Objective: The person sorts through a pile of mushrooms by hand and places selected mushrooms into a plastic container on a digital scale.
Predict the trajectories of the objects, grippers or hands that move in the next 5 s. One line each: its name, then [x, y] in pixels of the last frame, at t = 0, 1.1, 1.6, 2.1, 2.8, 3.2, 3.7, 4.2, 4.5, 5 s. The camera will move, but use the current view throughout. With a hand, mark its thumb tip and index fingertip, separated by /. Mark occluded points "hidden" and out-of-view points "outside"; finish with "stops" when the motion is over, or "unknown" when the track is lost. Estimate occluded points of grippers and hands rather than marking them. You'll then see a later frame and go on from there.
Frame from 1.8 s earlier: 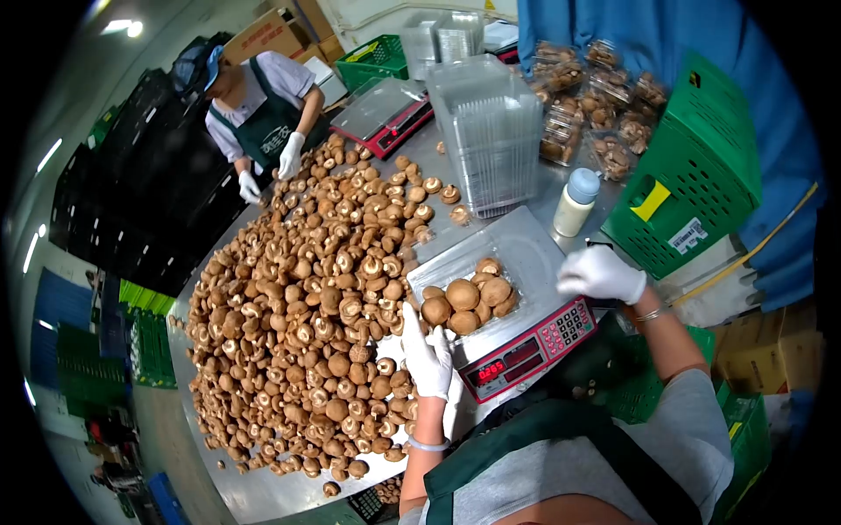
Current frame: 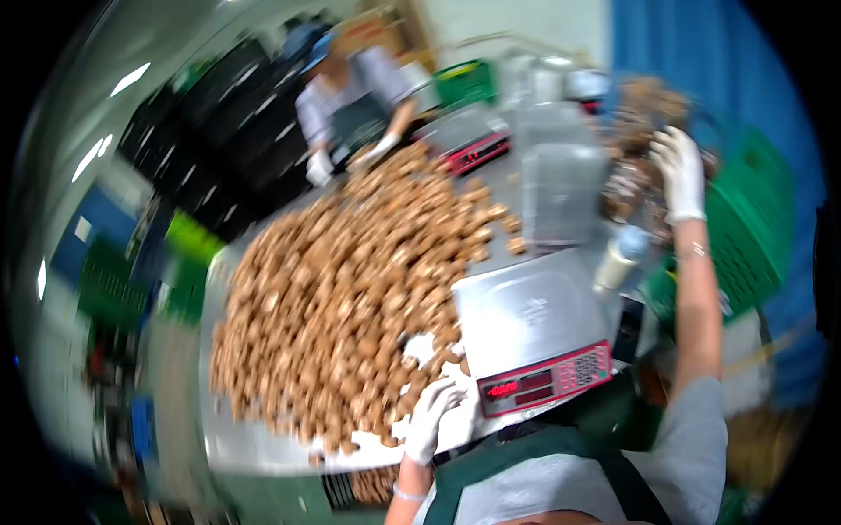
handful of brown shiitake mushrooms: hidden hidden hidden [326, 427] [278, 470] [281, 441] [277, 429] [284, 455] [265, 456] [298, 412]
left hand: [448, 393]/[453, 381] [340, 452]/[328, 449] [310, 481]/[297, 475] [323, 432]/[314, 424] [261, 468]/[266, 462] [276, 438]/[271, 434] [273, 431]/[272, 425] [267, 455]/[279, 443] [250, 458]/[248, 447] [282, 390]/[271, 383]
right hand: [671, 146]/[657, 139] [548, 356]/[547, 347] [327, 399]/[326, 384] [316, 401]/[323, 393] [291, 439]/[288, 433] [307, 382]/[302, 373] [276, 373]/[279, 375] [274, 462]/[264, 443] [262, 445]/[269, 440] [287, 395]/[280, 403]

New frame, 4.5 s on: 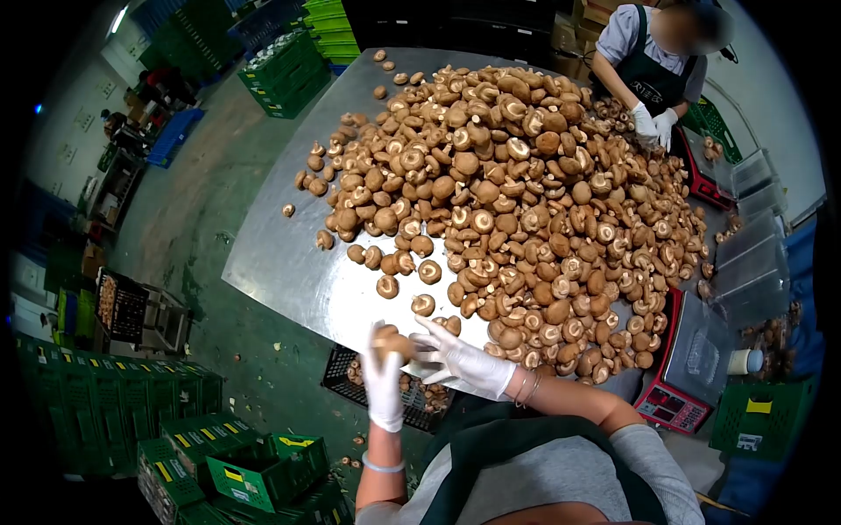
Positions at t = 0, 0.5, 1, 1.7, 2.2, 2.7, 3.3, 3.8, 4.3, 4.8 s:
handful of brown shiitake mushrooms: [392, 345] [486, 310] [487, 308] [488, 324] [503, 331] [605, 342] [717, 357] stops
small handful of brown shiitake mushrooms: hidden hidden hidden hidden hidden hidden hidden hidden [547, 271] [533, 251]
left hand: [388, 351]/[375, 323] [433, 251]/[421, 234] [483, 289]/[478, 257] [381, 222]/[364, 212] [446, 196]/[440, 175] [590, 247]/[600, 248] [724, 360]/[728, 344] [647, 327]/[647, 318] [536, 250]/[543, 242] [521, 232]/[525, 217]
right hand: [439, 346]/[417, 327] [508, 287]/[475, 286] [488, 290]/[467, 281] [502, 291]/[471, 291] [520, 303]/[492, 295] [637, 328]/[624, 310] [724, 364]/[737, 352] [646, 242]/[659, 223] [580, 197]/[590, 186] [564, 171]/[575, 151]

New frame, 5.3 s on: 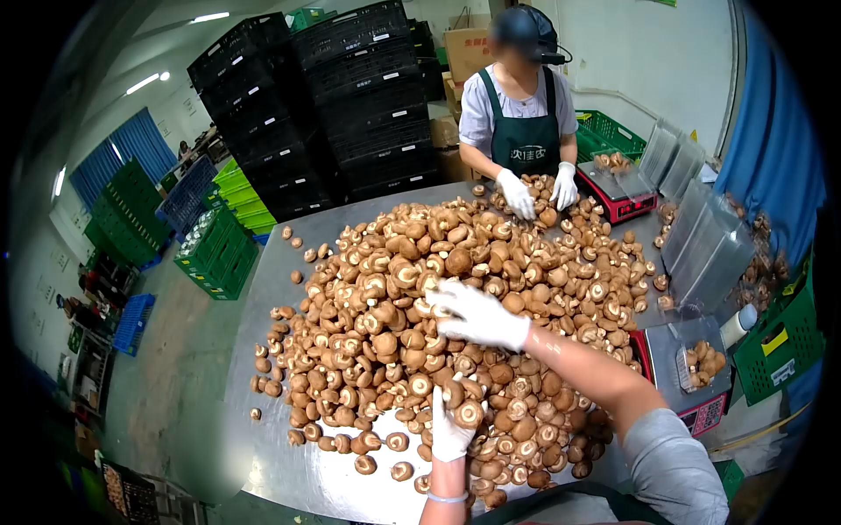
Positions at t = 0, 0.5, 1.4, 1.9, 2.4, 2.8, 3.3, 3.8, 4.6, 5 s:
clear plastic clamshell container: [698, 364] [698, 364] [698, 364] [698, 364] [698, 364] [698, 364] [697, 365] [731, 355] [719, 363] [720, 368]
small handful of brown shiitake mushrooms: [463, 402] [454, 416] [683, 384] [733, 343] [744, 353] [744, 353] [744, 353] [744, 353] [744, 353] [731, 364]
brown shiitake mushroom: hidden hidden hidden hidden [673, 371] [674, 411] [693, 365] [726, 343] hidden hidden
left hand: [430, 389]/[458, 376] [420, 402]/[441, 384] [654, 363]/[661, 356] [715, 350]/[711, 324] [670, 365]/[668, 356] [673, 392]/[675, 390] [696, 367]/[686, 350] [730, 346]/[718, 332] [668, 415]/[662, 406] [678, 413]/[674, 409]
right hand: [444, 335]/[433, 305] [474, 336]/[461, 317] [688, 363]/[677, 352] [733, 342]/[730, 328] [748, 329]/[745, 319] [730, 306]/[720, 299] [718, 350]/[716, 341] [741, 343]/[744, 330] [743, 338]/[736, 325] [721, 376]/[715, 385]

